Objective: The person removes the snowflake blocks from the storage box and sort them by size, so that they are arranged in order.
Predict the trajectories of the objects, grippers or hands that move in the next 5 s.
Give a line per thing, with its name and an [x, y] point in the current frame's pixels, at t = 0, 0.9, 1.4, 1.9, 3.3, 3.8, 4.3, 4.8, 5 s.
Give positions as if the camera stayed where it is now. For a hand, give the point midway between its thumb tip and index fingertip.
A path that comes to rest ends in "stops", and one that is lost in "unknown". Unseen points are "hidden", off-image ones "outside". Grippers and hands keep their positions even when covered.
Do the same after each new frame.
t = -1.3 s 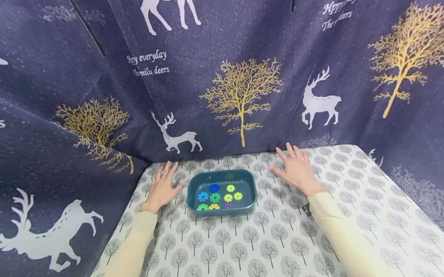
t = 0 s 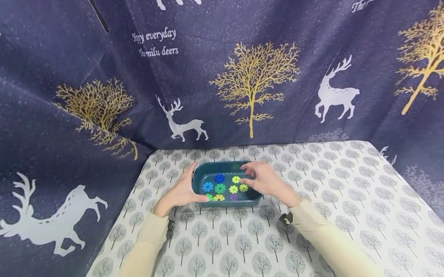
teal-green snowflake block: [221, 189] [221, 189] [221, 188] [221, 189] [225, 188] [229, 184] [239, 178] [254, 176] [261, 174]
right hand: [239, 176] [218, 188] [220, 191] [220, 192] [221, 192] [224, 185] [235, 180] [250, 177] [257, 176]

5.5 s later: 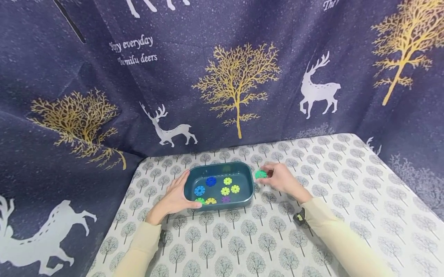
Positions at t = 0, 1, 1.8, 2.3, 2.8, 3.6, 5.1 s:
teal-green snowflake block: [261, 175] [258, 183] stops
right hand: [258, 177] [255, 186] [256, 179] [243, 173] [223, 185] [209, 199] [208, 203]

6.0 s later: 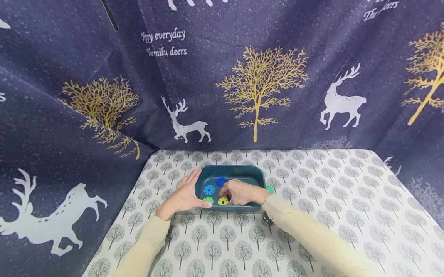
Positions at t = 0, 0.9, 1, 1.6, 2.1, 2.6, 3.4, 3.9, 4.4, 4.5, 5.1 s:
yellow snowflake block: [223, 201] [233, 189] [235, 188] [253, 183] [273, 177] [281, 185] stops
right hand: [222, 204] [231, 191] [233, 190] [252, 185] [272, 179] [280, 189] [280, 190] [281, 190] [277, 178] [274, 176] [246, 184]

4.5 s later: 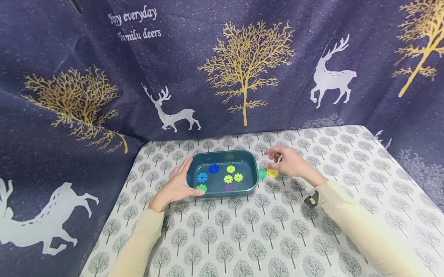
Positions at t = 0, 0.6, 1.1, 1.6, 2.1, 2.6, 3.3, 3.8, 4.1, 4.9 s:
bright green snowflake block: [202, 188] [202, 188] [202, 188] [202, 188] [201, 187] [202, 186] [204, 186] [206, 187] [209, 185] [218, 180]
right hand: [265, 161] [237, 171] [217, 180] [203, 187] [199, 189] [202, 189] [202, 190] [203, 190] [207, 187] [216, 183]

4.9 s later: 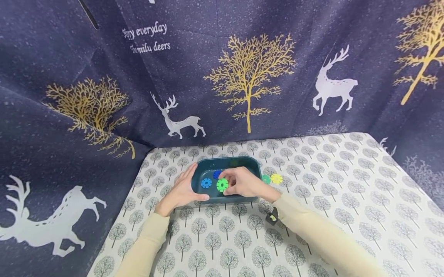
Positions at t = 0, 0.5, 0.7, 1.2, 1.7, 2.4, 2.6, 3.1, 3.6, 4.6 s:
bright green snowflake block: [222, 185] [240, 183] [248, 182] [267, 177] [285, 173] [289, 175] [290, 176] [289, 176] [289, 176] hidden
right hand: [220, 188] [238, 187] [246, 185] [265, 180] [284, 175] [288, 178] [288, 178] [288, 179] [288, 178] [249, 171]

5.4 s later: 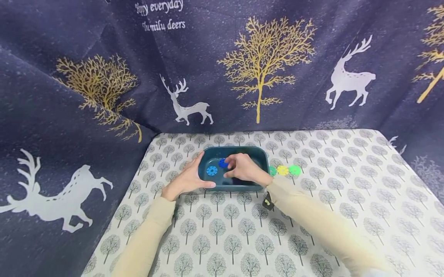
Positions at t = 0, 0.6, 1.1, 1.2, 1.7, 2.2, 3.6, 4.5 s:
light blue snowflake block: [212, 171] [212, 171] [210, 171] [210, 170] [209, 173] [210, 174] [223, 171] [247, 166]
right hand: [223, 170] [210, 171] [210, 175] [209, 174] [206, 173] [207, 176] [219, 173] [244, 168]

